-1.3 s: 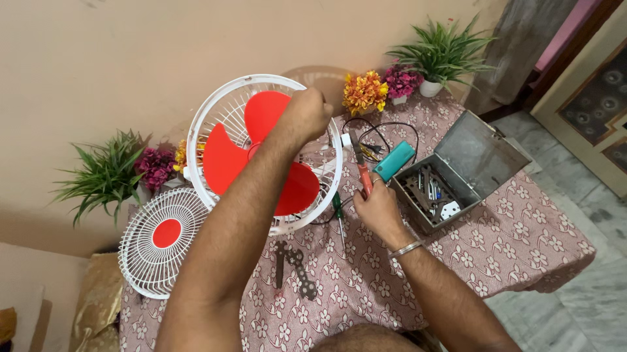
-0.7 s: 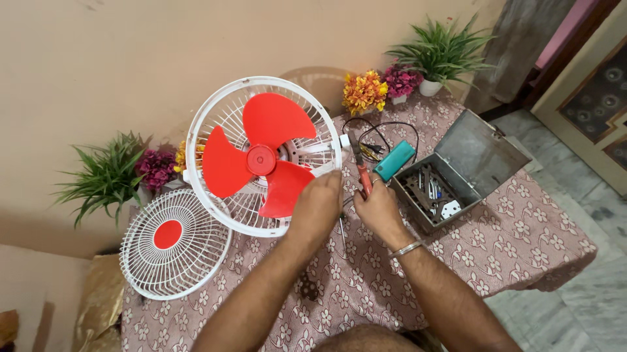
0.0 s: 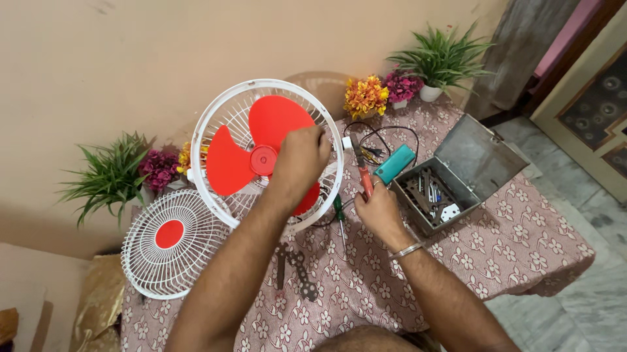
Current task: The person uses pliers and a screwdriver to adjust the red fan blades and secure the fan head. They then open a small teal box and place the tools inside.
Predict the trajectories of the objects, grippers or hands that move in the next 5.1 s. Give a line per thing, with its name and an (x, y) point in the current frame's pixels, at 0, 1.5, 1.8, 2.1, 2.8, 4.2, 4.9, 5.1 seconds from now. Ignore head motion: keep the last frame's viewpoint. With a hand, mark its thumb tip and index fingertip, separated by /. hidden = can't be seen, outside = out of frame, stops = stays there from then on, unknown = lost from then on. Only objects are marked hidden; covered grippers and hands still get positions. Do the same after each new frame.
thin metal hex key: hidden hidden hidden hidden hidden hidden (332, 192) (330, 167)
left hand: (325, 136)/(322, 141) (330, 99)/(324, 105) (329, 105)/(323, 114) (328, 104)/(322, 114) (334, 112)/(326, 119) (336, 193)/(333, 189) (338, 191)/(332, 182) (338, 192)/(331, 182)

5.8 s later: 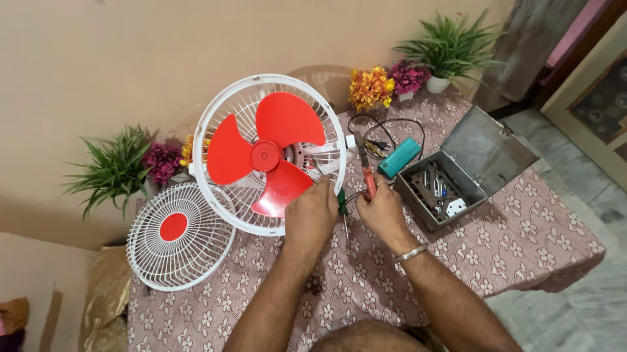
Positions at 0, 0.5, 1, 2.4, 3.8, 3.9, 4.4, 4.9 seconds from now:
white table fan with red blades: (265, 155) (262, 156) (262, 156) (262, 156) (262, 156) (262, 156) (272, 157) (276, 160)
thin metal hex key: (318, 170) (317, 171) (324, 250) hidden (270, 285) stops
left hand: (331, 188)/(328, 176) (343, 190)/(331, 191) (323, 256)/(324, 245) (277, 287)/(273, 283) (368, 245)/(366, 237) (350, 223)/(342, 216) (334, 212)/(341, 202) (330, 198)/(337, 190)

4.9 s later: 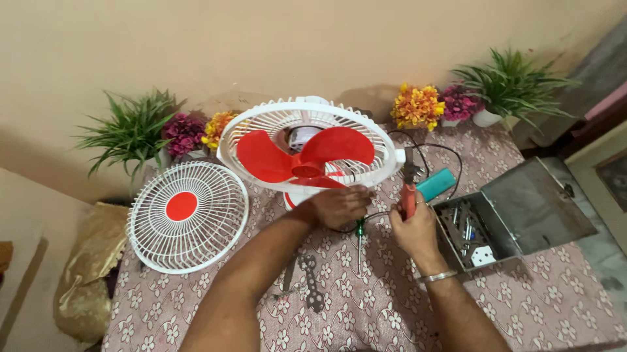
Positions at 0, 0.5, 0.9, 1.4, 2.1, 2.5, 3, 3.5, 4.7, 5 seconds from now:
left hand: (356, 213)/(366, 207) (340, 217)/(329, 206) (344, 198)/(335, 187) (358, 206)/(359, 200) (367, 167)/(369, 164) (374, 165)/(376, 171) (375, 167)/(376, 172) (375, 161)/(375, 175) (375, 162)/(378, 172) (375, 162)/(377, 164)

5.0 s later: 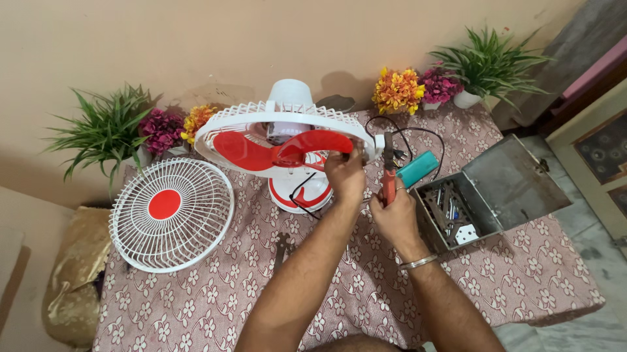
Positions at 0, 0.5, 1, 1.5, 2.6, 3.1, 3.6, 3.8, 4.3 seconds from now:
left hand: (358, 145)/(359, 147) (359, 149)/(362, 159) (355, 152)/(355, 153) (358, 147)/(359, 150) (357, 151)/(355, 144) (359, 147)/(359, 146) (358, 141)/(355, 156) (360, 143)/(359, 150) (360, 160)/(359, 152)

